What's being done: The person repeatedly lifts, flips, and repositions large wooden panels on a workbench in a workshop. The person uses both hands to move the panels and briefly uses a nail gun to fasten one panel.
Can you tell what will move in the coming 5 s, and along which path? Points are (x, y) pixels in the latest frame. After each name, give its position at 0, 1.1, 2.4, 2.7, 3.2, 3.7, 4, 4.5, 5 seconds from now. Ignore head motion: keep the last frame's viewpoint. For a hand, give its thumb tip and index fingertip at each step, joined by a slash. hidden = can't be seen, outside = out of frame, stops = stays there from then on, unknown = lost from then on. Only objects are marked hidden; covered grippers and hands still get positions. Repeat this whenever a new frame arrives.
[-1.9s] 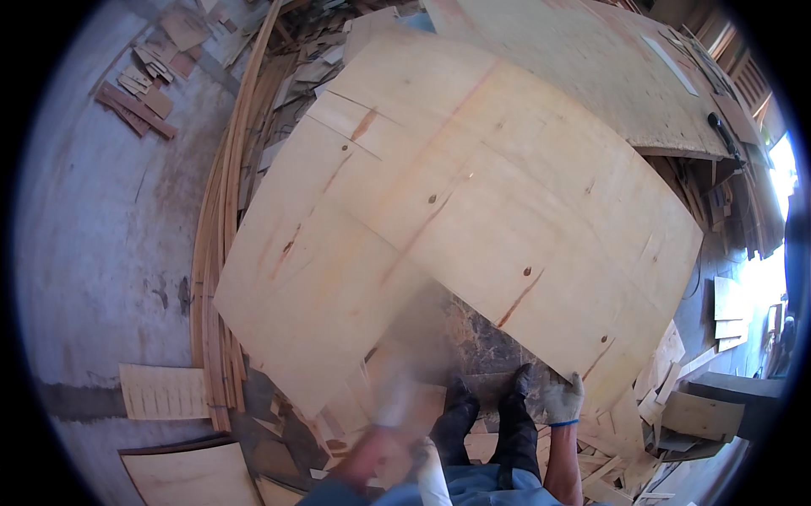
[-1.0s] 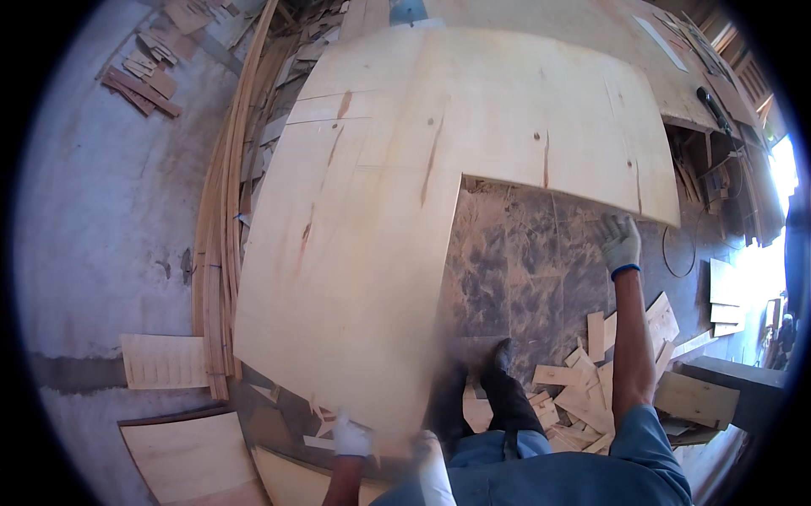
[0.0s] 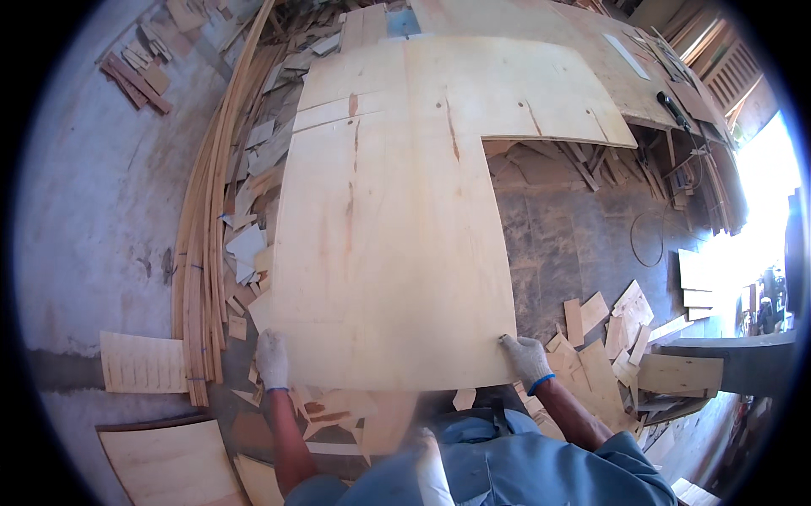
large L-shaped plywood sheets: (412, 183) (434, 180) (453, 166) (456, 160) (453, 156) (447, 149) (442, 148) (443, 136) (446, 140)
left hand: (279, 336)/(271, 328) (316, 337)/(325, 340) (320, 328)/(329, 327) (329, 313)/(343, 319) (326, 318)/(336, 319) (311, 295)/(323, 298) (304, 298)/(315, 301) (316, 286)/(327, 287) (320, 302)/(330, 305)
right hand: (505, 340)/(505, 350) (552, 335)/(553, 342) (574, 317)/(569, 340) (577, 307)/(571, 327) (575, 304)/(570, 318) (561, 300)/(557, 317) (560, 292)/(554, 311) (562, 283)/(562, 294) (571, 280)/(567, 300)

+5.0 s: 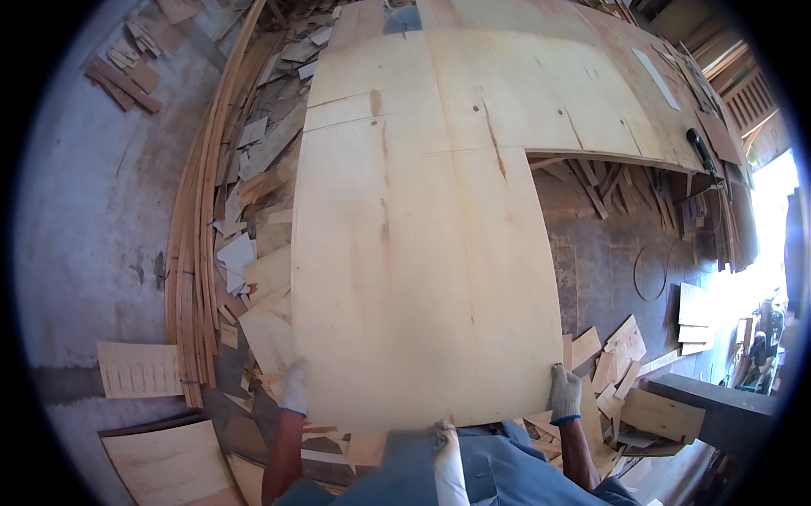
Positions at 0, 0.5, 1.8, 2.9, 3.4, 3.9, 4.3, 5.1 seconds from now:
large L-shaped plywood sheets: (441, 190) (440, 172) (430, 132) (431, 130) (432, 119) (435, 133) (432, 120) (426, 130)
left hand: (301, 362)/(311, 361) (299, 332)/(312, 336) (295, 273)/(309, 275) (301, 275)/(313, 281) (308, 266)/(320, 272) (310, 285)/(320, 293) (294, 267)/(308, 273) (294, 285)/(308, 292)
right hand: (559, 365)/(551, 383) (550, 353)/(546, 353) (548, 284)/(540, 302) (548, 288)/(546, 303) (551, 268)/(545, 284) (552, 287)/(549, 304) (563, 299)/(559, 298) (560, 291)/(556, 311)

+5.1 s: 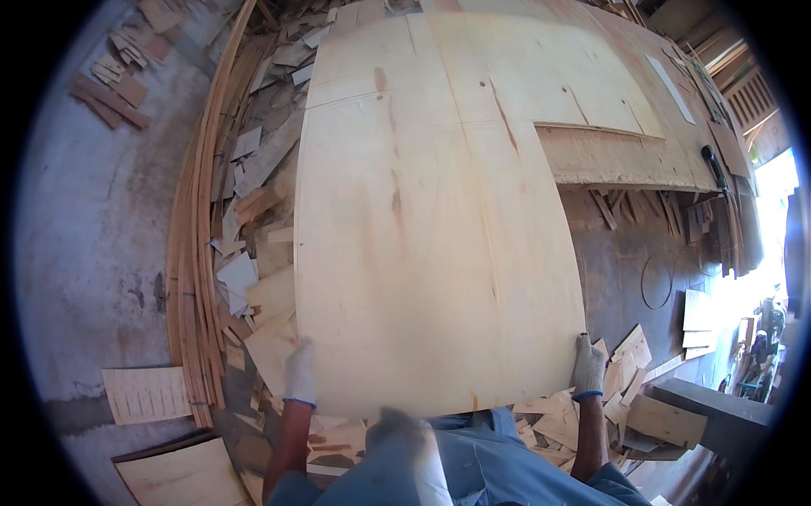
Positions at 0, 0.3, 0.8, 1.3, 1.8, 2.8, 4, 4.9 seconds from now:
large L-shaped plywood sheets: (450, 164) (452, 154) (452, 147) (447, 145) (439, 151) (451, 149) (442, 126) (440, 112)
left hand: (309, 340)/(324, 343) (299, 307)/(314, 312) (306, 302)/(319, 304) (235, 308)/(260, 299) (258, 310)/(281, 304) (312, 308)/(326, 310) (306, 274)/(318, 276) (309, 255)/(323, 260)
right hand: (582, 337)/(576, 353) (577, 320)/(570, 335) (574, 309)/(562, 328) (641, 322)/(647, 300) (627, 304)/(613, 322) (567, 308)/(557, 330) (568, 277)/(560, 300) (566, 254)/(558, 280)

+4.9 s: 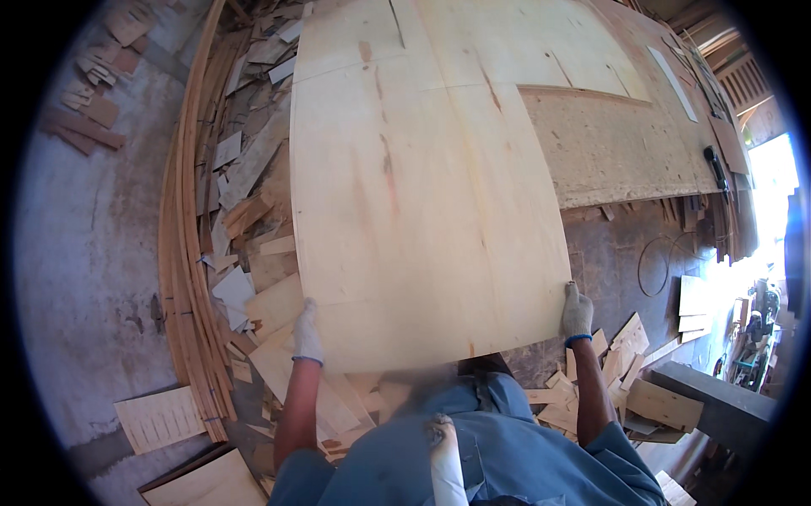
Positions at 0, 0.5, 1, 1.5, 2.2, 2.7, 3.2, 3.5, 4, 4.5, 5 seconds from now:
large L-shaped plywood sheets: (437, 133) (437, 125) (434, 125) (423, 124) (438, 125) (429, 121) (428, 124) (436, 135) (435, 130) (434, 137) (445, 148)
narrow plywood strip with brown mark: (347, 57) (348, 49) (348, 50) (344, 48) (352, 53) (312, 65) hidden hidden hidden hidden hidden
narrow plain plywood strip: hidden hidden hidden hidden hidden hidden (354, 56) (354, 56) (348, 50) (187, 244) hidden
left hand: (310, 299)/(325, 299) (306, 289)/(323, 291) (308, 289)/(324, 291) (254, 168)/(263, 173) (296, 63)/(300, 70) (250, 112)/(255, 109) (205, 240)/(204, 243) (282, 88)/(277, 98) (296, 55)/(297, 63) (195, 238)/(190, 237) (288, 56)/(289, 64)
right hand: (573, 282)/(564, 305) (569, 274)/(562, 295) (568, 273)/(560, 293) (571, 280)/(559, 296) (582, 294)/(574, 311) (577, 286)/(570, 302) (575, 288)/(569, 299) (584, 296)/(579, 305) (582, 293)/(577, 305) (582, 298)/(573, 309) (588, 306)/(584, 318)

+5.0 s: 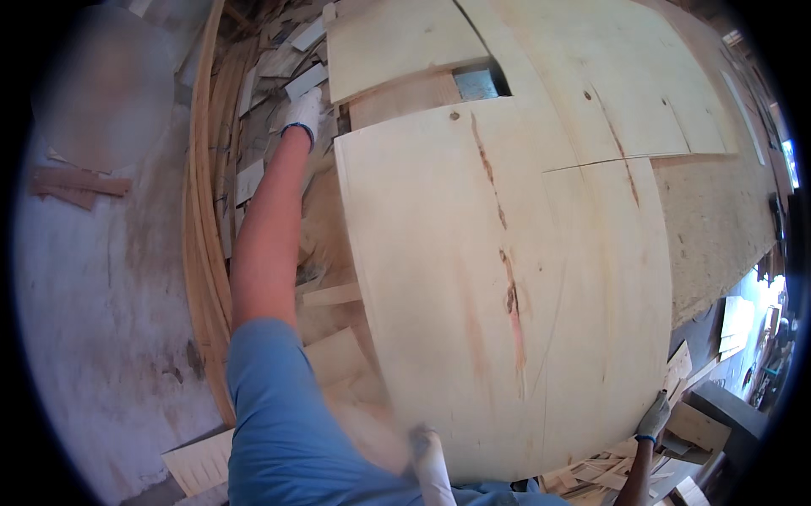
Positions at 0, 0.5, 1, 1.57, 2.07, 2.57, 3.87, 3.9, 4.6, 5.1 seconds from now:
large L-shaped plywood sheets: (551, 234) (556, 239) (568, 234) (740, 292) (740, 292) (577, 263) (616, 338) (618, 338) (607, 302) (597, 294)
small rectangular plywood panel: (400, 43) (412, 50) (351, 146) (638, 301) (740, 286) (756, 262) stops
left hand: (316, 90)/(319, 99) (330, 92)/(334, 94) (267, 222)/(275, 209) (534, 398)/(526, 374) (717, 365)/(716, 358) (505, 438)/(502, 434) (412, 454)/(415, 445) (414, 456)/(417, 448) (405, 453)/(405, 441) (403, 455)/(405, 443)
right hand: (662, 394)/(656, 400) (660, 397)/(654, 402) (648, 397)/(649, 395) (677, 376)/(670, 367) (742, 315)/(738, 312) (721, 320)/(713, 318) (660, 391)/(645, 401) (660, 392)/(646, 403) (653, 389)/(640, 397) (650, 385)/(640, 396)

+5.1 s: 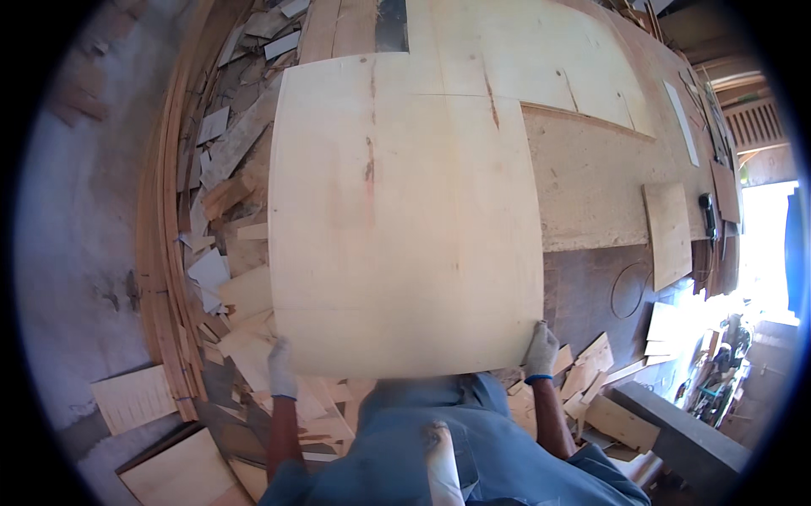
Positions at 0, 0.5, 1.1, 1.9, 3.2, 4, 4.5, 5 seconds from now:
large L-shaped plywood sheets: (424, 158) (422, 150) (426, 142) (436, 147) (431, 117) (429, 107) (434, 96) (432, 88)
left hand: (285, 344)/(291, 337) (289, 349)/(296, 343) (289, 339)/(301, 337) (288, 324)/(300, 320) (282, 279)/(295, 277) (284, 265)/(295, 263) (283, 249)/(292, 247) (279, 232)/(289, 232)
right hand: (539, 324)/(529, 337) (545, 327)/(536, 339) (557, 311)/(545, 326) (554, 296)/(541, 309) (551, 252)/(538, 271) (549, 239)/(539, 253) (549, 222)/(541, 239) (545, 210)/(538, 228)

